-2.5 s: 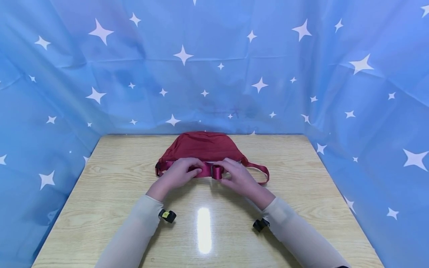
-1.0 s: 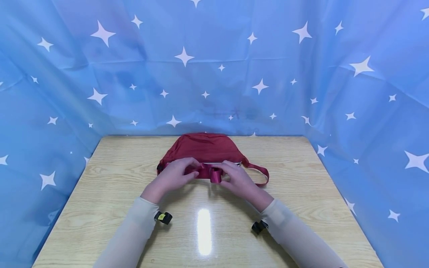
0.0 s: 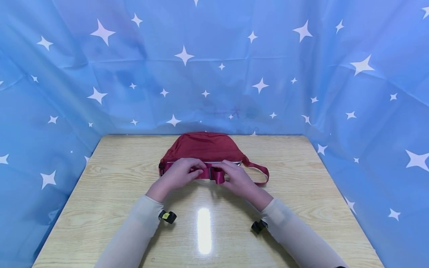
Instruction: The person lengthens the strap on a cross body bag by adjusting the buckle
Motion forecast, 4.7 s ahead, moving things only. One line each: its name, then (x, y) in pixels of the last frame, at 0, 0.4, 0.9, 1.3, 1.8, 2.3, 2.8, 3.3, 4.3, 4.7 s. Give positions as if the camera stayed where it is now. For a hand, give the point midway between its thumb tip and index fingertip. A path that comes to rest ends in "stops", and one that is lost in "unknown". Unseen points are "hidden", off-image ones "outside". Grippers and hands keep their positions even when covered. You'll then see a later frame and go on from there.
right hand: (219, 174) (217, 174) (216, 173) (216, 174) (216, 173) (215, 175) (213, 175) (219, 174) (209, 174) (200, 176)

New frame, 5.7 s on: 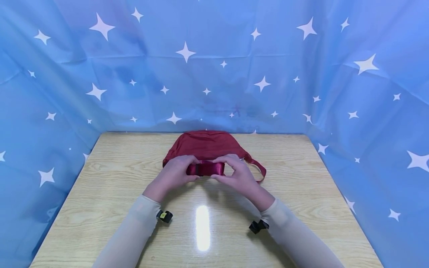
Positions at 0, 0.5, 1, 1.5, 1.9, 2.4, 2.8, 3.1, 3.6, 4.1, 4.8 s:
right hand: (217, 171) (221, 171) (215, 170) (213, 172) (215, 172) (219, 170) (223, 172) (223, 173) (233, 171) (240, 175) (249, 176)

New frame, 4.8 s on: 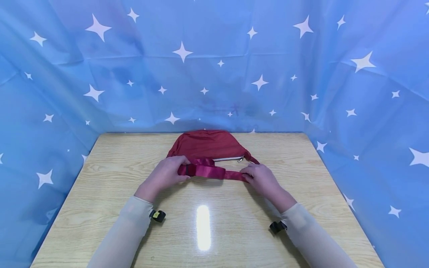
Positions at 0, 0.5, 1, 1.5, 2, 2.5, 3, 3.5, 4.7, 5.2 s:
right hand: (247, 175) (254, 173) (241, 172) (233, 175) (242, 173) (248, 173) (230, 176) (231, 177) (253, 174) (245, 172)

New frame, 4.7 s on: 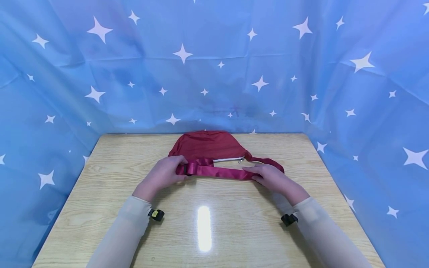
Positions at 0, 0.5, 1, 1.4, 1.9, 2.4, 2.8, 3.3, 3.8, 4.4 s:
right hand: (253, 174) (245, 173) (228, 177) (229, 175) (237, 174) (247, 173) (250, 173) (253, 172) (245, 172) (217, 174)

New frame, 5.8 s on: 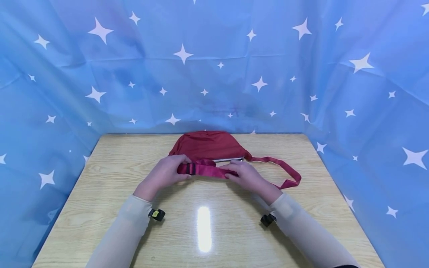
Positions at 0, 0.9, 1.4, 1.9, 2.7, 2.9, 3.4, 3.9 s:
right hand: (227, 172) (202, 169) stops

